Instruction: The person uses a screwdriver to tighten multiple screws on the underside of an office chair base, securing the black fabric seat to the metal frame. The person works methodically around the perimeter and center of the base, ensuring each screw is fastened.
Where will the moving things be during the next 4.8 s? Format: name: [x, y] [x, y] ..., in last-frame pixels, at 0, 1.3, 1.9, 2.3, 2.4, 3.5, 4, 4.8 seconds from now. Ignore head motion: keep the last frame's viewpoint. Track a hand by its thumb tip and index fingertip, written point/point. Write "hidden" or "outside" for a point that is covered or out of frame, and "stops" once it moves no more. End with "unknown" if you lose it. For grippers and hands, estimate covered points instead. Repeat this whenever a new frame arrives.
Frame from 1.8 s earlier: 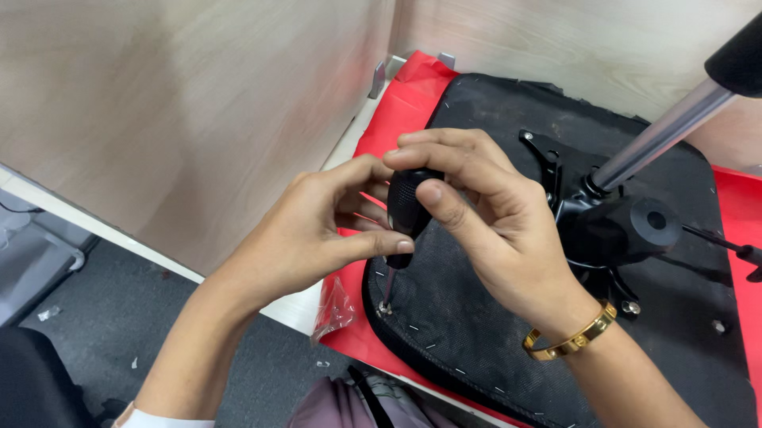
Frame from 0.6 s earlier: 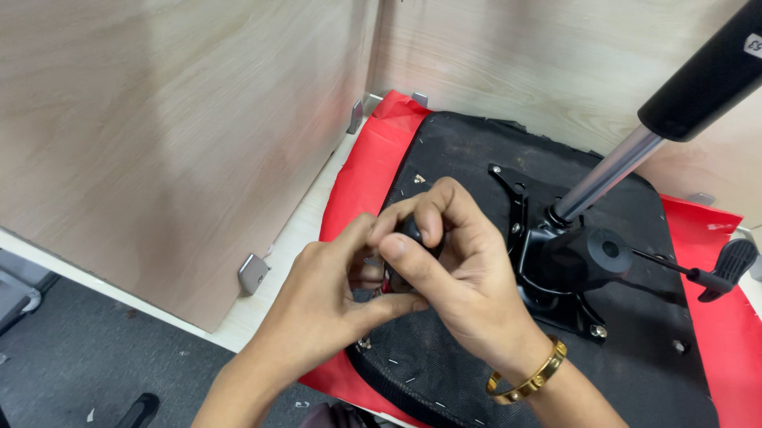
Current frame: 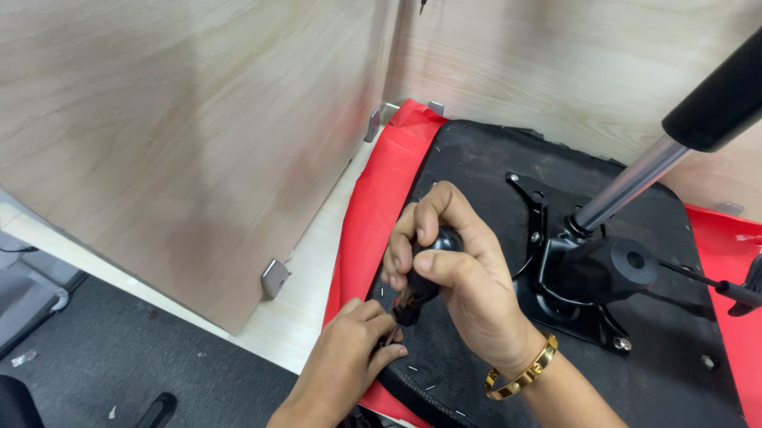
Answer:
black and red screwdriver: [417, 292] [421, 286] [426, 280] [416, 280] [420, 273] [455, 201] [458, 198] [453, 191]
left hand: [404, 355]/[395, 337] [387, 347]/[383, 327] [390, 345]/[379, 332] [394, 349]/[386, 335] [397, 349]/[386, 334] [424, 280]/[405, 244] stops
right hand: [426, 258]/[431, 238] [407, 247]/[403, 226] [456, 226]/[408, 248] [433, 219]/[403, 232] [442, 209]/[410, 213] [463, 156]/[482, 147] [463, 157]/[484, 149] [444, 167]/[463, 159]

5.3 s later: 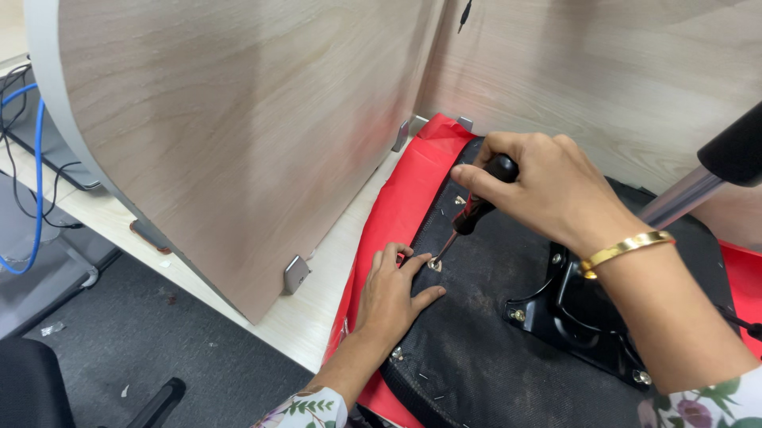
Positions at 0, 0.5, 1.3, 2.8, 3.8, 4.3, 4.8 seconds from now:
black and red screwdriver: [475, 207] [478, 204] [492, 202] [475, 196] [476, 194] [477, 197] [477, 189]
left hand: [443, 296]/[426, 256] [489, 221]/[481, 188] [499, 220]/[482, 187] [481, 218]/[470, 186] [481, 223]/[470, 186] [487, 232]/[461, 202] [492, 207]/[477, 155]
right hand: [466, 178]/[491, 190] [464, 176]/[490, 180] [476, 195]/[495, 179] [474, 171]/[486, 141] [487, 162]/[478, 126] [492, 158]/[480, 139] [499, 152]/[476, 137]

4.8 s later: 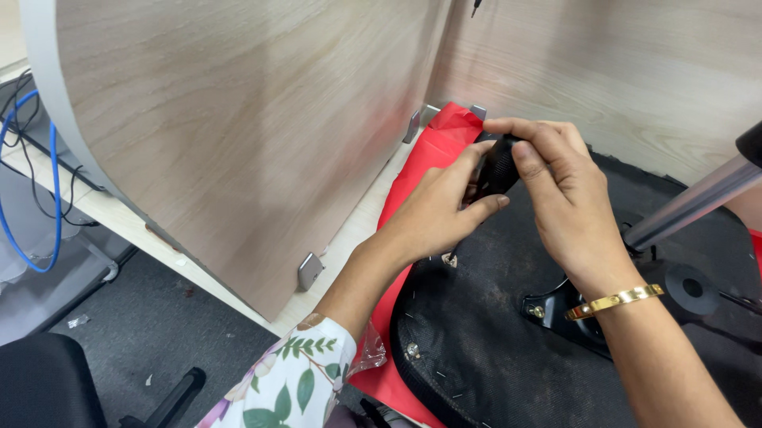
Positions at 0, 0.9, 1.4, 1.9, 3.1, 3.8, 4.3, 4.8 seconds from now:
left hand: [509, 201]/[493, 146] [499, 207]/[495, 157] [508, 216]/[477, 173] [498, 217]/[493, 162] [505, 221]/[483, 181] [501, 221]/[491, 176] [513, 229]/[486, 192] [506, 230]/[488, 195]
right hand: [518, 145]/[493, 128] [532, 143]/[509, 124] [515, 153]/[503, 132] [514, 151]/[494, 135] [529, 168]/[550, 169] [523, 162]/[528, 129] [519, 155]/[517, 139] [541, 145]/[516, 139]

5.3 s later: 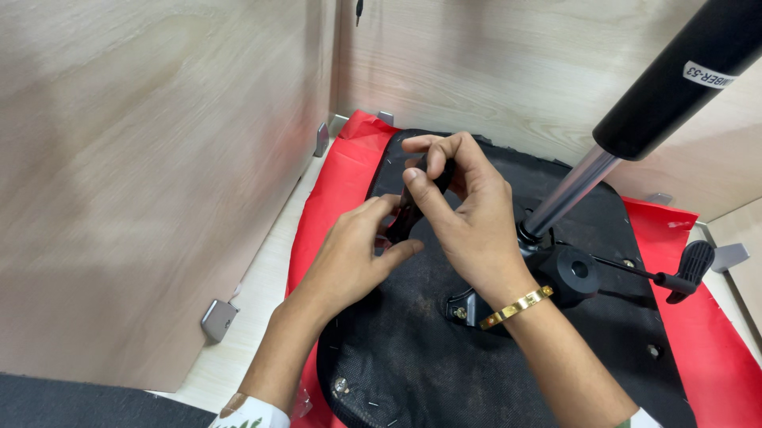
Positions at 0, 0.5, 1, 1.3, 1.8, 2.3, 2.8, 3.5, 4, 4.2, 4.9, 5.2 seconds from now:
black and red screwdriver: [407, 214] [405, 208] [408, 211] [399, 211] [398, 219] [399, 213] [406, 202] [402, 211] [397, 209] [399, 210] [390, 206] [392, 204]
left hand: [422, 248]/[407, 205] [423, 246]/[393, 211] [403, 234]/[411, 189] [404, 242]/[389, 206] [383, 287]/[379, 271] [384, 280]/[380, 271] [382, 280]/[375, 273] stops
right hand: [410, 173]/[433, 178] [417, 180]/[404, 150] [429, 172]/[411, 138] [421, 185]/[391, 155] [412, 191]/[406, 178] [398, 192]/[396, 158] [426, 170]/[413, 149] [400, 174]/[419, 147] [404, 170]/[410, 149] [401, 171]/[414, 153] [395, 170]/[392, 148] [408, 162]/[399, 153]

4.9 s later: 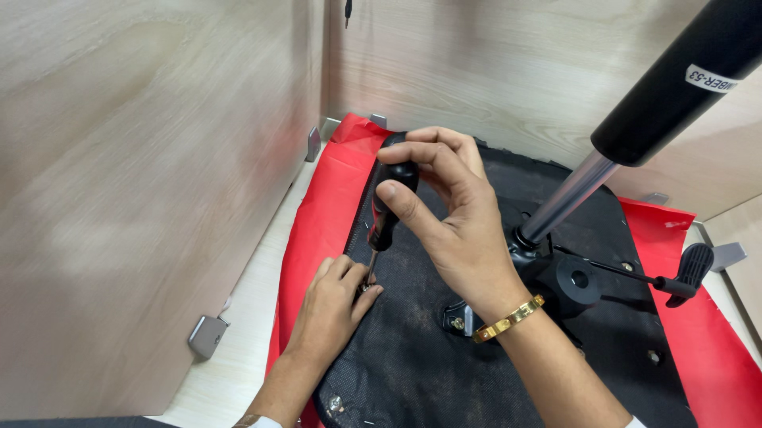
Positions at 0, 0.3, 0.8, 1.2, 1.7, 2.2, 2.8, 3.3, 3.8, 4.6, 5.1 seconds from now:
black and red screwdriver: [383, 221] [386, 218] [393, 210] [393, 217] [397, 213] [407, 213] [399, 216] stops
left hand: [380, 290]/[367, 281] [380, 291]/[367, 281] [406, 219]/[389, 173] [417, 221]/[383, 181] [421, 219]/[397, 164] [430, 226]/[406, 168] [416, 237]/[392, 190] [419, 235]/[396, 186] [407, 234]/[391, 178] [406, 246]/[398, 210] [418, 247]/[389, 222]
right hand: [387, 183]/[384, 159] [402, 175]/[392, 164] [401, 183]/[414, 183] [402, 178]/[417, 154] [413, 181]/[413, 153] [424, 172]/[426, 153] [406, 179]/[426, 164] [410, 179]/[406, 156] [418, 170]/[394, 151] [408, 178]/[410, 150] [409, 174]/[396, 155]

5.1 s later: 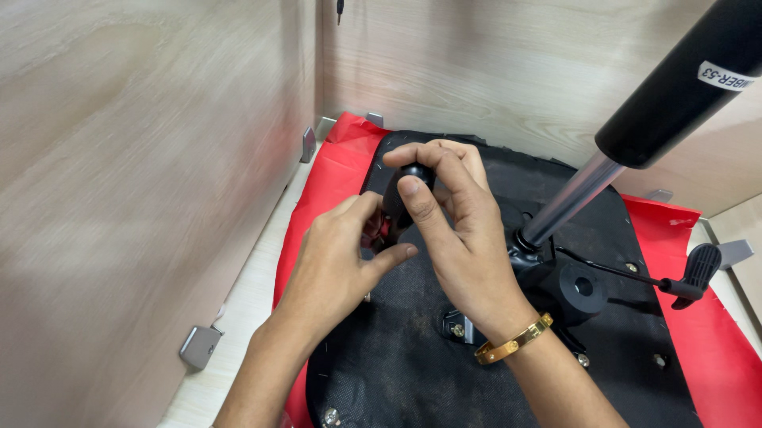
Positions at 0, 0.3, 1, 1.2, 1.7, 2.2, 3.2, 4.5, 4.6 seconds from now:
left hand: [417, 253]/[386, 226] [400, 244]/[393, 212] [414, 252]/[384, 229] [398, 246]/[390, 220] [414, 252]/[386, 229] [407, 252]/[397, 229] [420, 243]/[396, 215] [408, 259]/[385, 213] [401, 247]/[397, 194]
right hand: [405, 179]/[392, 159] [418, 171]/[392, 151] [416, 176]/[393, 162] [418, 174]/[394, 163] [397, 189]/[420, 164] [413, 176]/[416, 154] [414, 174]/[411, 171] [407, 181]/[398, 164] [414, 177]/[396, 162]

